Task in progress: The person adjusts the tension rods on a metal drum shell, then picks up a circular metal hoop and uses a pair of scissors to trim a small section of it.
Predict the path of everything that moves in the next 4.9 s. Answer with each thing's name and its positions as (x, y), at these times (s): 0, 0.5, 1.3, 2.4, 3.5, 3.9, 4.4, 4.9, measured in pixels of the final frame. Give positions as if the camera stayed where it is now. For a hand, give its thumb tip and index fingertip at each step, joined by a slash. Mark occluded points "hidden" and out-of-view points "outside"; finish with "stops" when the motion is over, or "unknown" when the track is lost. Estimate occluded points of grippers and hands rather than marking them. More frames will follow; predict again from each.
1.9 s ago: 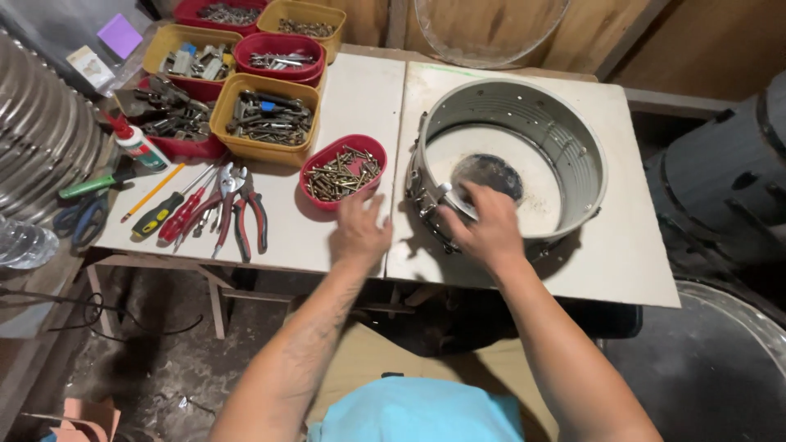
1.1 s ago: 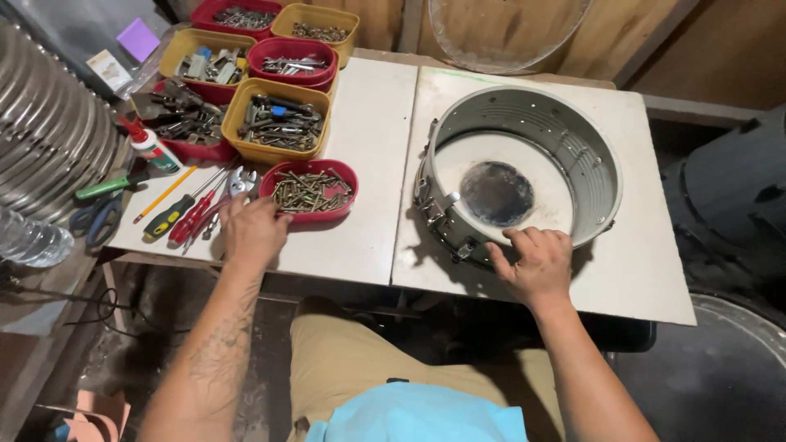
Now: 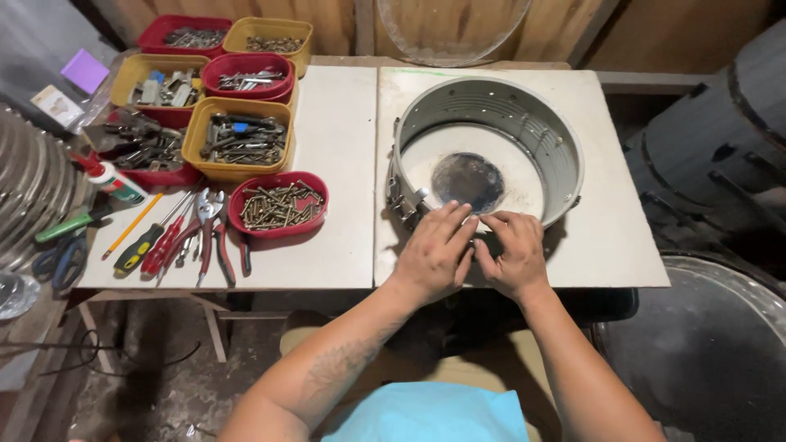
gray metal drum shell: (485, 162) (481, 162) (496, 178) stops
red oval tub of wrenches: (248, 77) (248, 77) (248, 77) (245, 71) (292, 64) (349, 151) (359, 167) (365, 213)
left hand: (473, 249)/(476, 220) (465, 247)/(462, 218) (400, 228)/(400, 194) (272, 87)/(276, 92) (293, 111)/(312, 111) (336, 210)/(345, 204) (340, 222)/(348, 218) (349, 262)/(357, 255)
right hand: (474, 241)/(481, 217) (515, 237)/(524, 220) (417, 210)/(440, 217) (484, 201)/(492, 196) (480, 201)/(486, 200) stops

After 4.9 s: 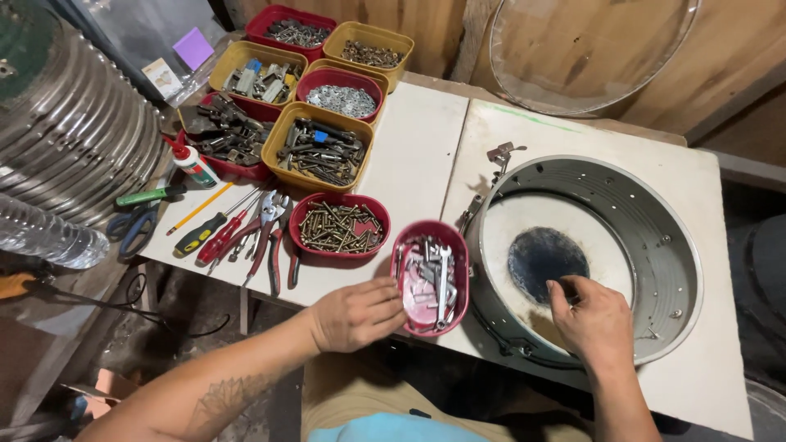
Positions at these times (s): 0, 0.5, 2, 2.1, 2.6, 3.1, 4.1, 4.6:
red oval tub of brass bolts: (340, 227) (340, 227) (410, 133) stops
red oval tub of wrenches: (430, 279) (424, 273) (424, 273) (424, 273) (411, 256) (359, 230) (339, 221) (339, 221)
left hand: (399, 323)/(408, 316) (384, 317)/(400, 293) (428, 160)/(428, 156) (445, 171)/(443, 161) (426, 294)/(421, 292) (344, 258)/(346, 251) (551, 263)/(533, 257) (540, 266)/(531, 265)

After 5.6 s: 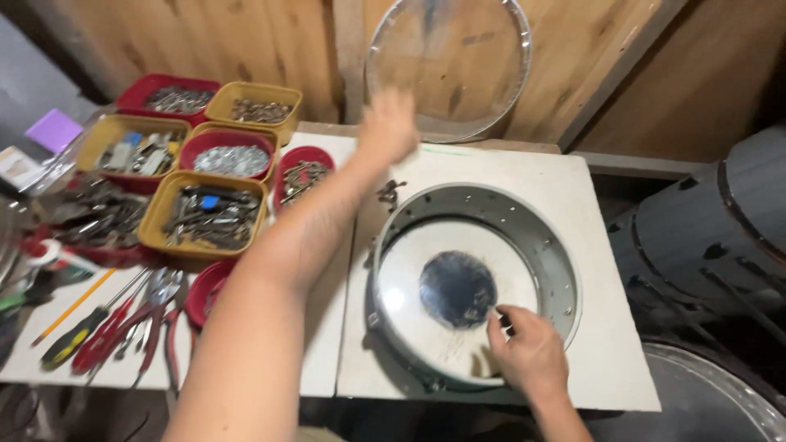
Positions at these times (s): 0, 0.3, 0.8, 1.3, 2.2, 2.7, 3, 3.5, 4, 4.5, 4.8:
gray metal drum shell: (475, 286) (482, 284) (489, 281) (479, 294) (452, 345) stops
clear drumhead with metal hoop: (448, 61) (448, 72) (454, 74) (471, 29) (400, 309) (392, 320) (371, 322) (343, 379) (338, 400) (358, 390) (332, 367)
left hand: (412, 130)/(407, 92) (403, 70)/(388, 17) (428, 22)/(429, 14) (382, 18)/(382, 23) (247, 289)/(250, 276) (240, 303)/(253, 302) (213, 309)/(220, 305) (218, 329)/(230, 322) (231, 349)/(235, 344) (284, 341)/(257, 312) (292, 307)/(280, 287)
right hand: (493, 318)/(499, 308) (492, 325)/(499, 314) (497, 323)/(502, 317) (493, 319)/(499, 312) (526, 323)/(530, 318) (530, 330)/(524, 324) (506, 340)/(496, 336) (446, 320)/(475, 287) (383, 325)/(402, 283) (405, 276)/(425, 275) (375, 307)/(391, 275)

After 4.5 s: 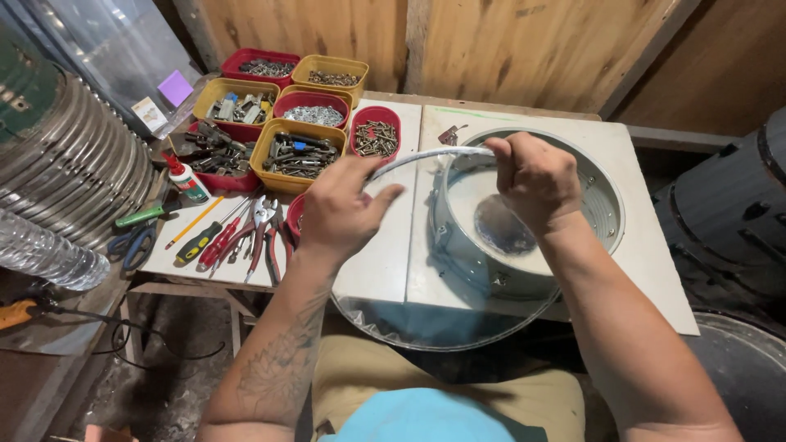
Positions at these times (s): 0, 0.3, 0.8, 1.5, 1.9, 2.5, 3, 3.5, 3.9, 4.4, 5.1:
gray metal drum shell: (528, 214) (528, 214) (528, 212) (522, 155) (521, 128) (523, 117) stops
clear drumhead with metal hoop: (445, 248) (425, 229) (388, 201) (425, 196) (426, 197) (428, 198) (461, 211) (473, 213) (480, 226) (482, 234) (482, 235)
left hand: (403, 187)/(382, 165) (406, 167)/(394, 155) (276, 132)/(275, 156) (317, 187)/(324, 193) (322, 192)/(329, 194) (329, 193)/(335, 195) (356, 196)/(368, 204) (367, 191)/(376, 199) (409, 181)/(392, 157) (433, 180)/(411, 146) (452, 165)/(438, 169)
right hand: (496, 146)/(506, 157) (473, 166)/(485, 145) (510, 295)/(521, 292) (501, 226)/(510, 210) (502, 189)/(513, 175) (540, 191)/(525, 188) (563, 200)/(563, 202) (580, 209)/(577, 209) (592, 217)/(592, 215) (591, 227)/(592, 224) (509, 174)/(529, 148)

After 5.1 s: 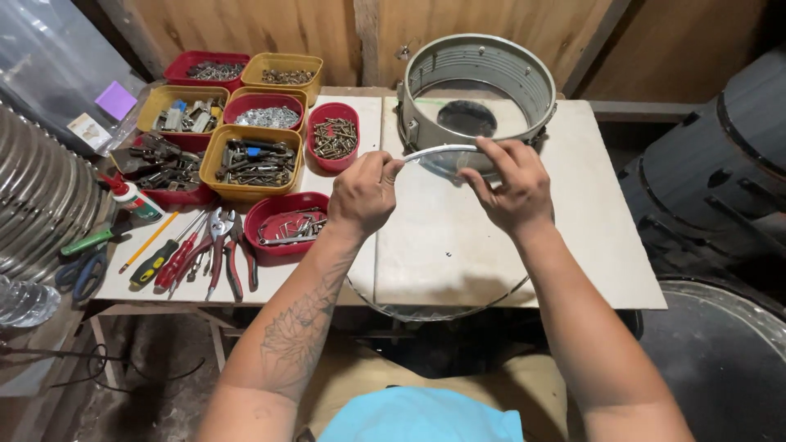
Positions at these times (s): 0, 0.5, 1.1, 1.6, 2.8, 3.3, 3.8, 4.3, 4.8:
clear drumhead with metal hoop: (440, 233) (438, 235) (436, 226) (442, 224) (395, 185) (418, 131) (466, 126) (453, 156) (459, 157)
left hand: (401, 162)/(389, 167) (425, 170)/(402, 163) (384, 143)/(366, 164) (419, 165)/(406, 130) (455, 178)/(444, 160) (464, 235)/(463, 224) (451, 231)/(454, 229) (444, 249)/(452, 234) (433, 252)/(433, 235)
right hand: (460, 168)/(479, 139) (449, 155)/(458, 154) (485, 155)/(497, 138) (497, 155)/(502, 145) (506, 113)/(504, 134) (510, 181)/(513, 183) (510, 200)/(523, 198) (482, 226)/(501, 214) (501, 223)/(516, 210)

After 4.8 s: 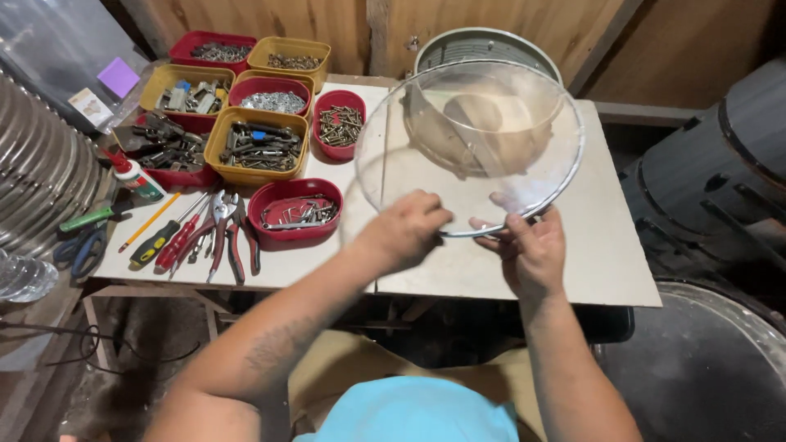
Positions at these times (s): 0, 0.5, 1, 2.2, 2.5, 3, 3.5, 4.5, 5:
clear drumhead with metal hoop: (469, 147) (497, 122) (471, 146) (465, 188) (463, 187) (471, 182) (468, 183) (499, 183) (495, 179)
left hand: (439, 242)/(441, 225) (414, 226)/(415, 211) (408, 250)/(413, 231) (450, 257)/(445, 259) (447, 253)/(448, 255) (452, 252)/(461, 249) (437, 254)/(448, 251) (477, 254)/(467, 255) (453, 242)/(451, 239)
right hand: (508, 214)/(524, 203) (536, 220)/(551, 213) (546, 217)/(554, 210) (478, 275)/(476, 259) (486, 259)/(487, 260) (496, 256)/(490, 258) (509, 255)/(510, 255) (485, 259)/(482, 231) (508, 254)/(491, 241)

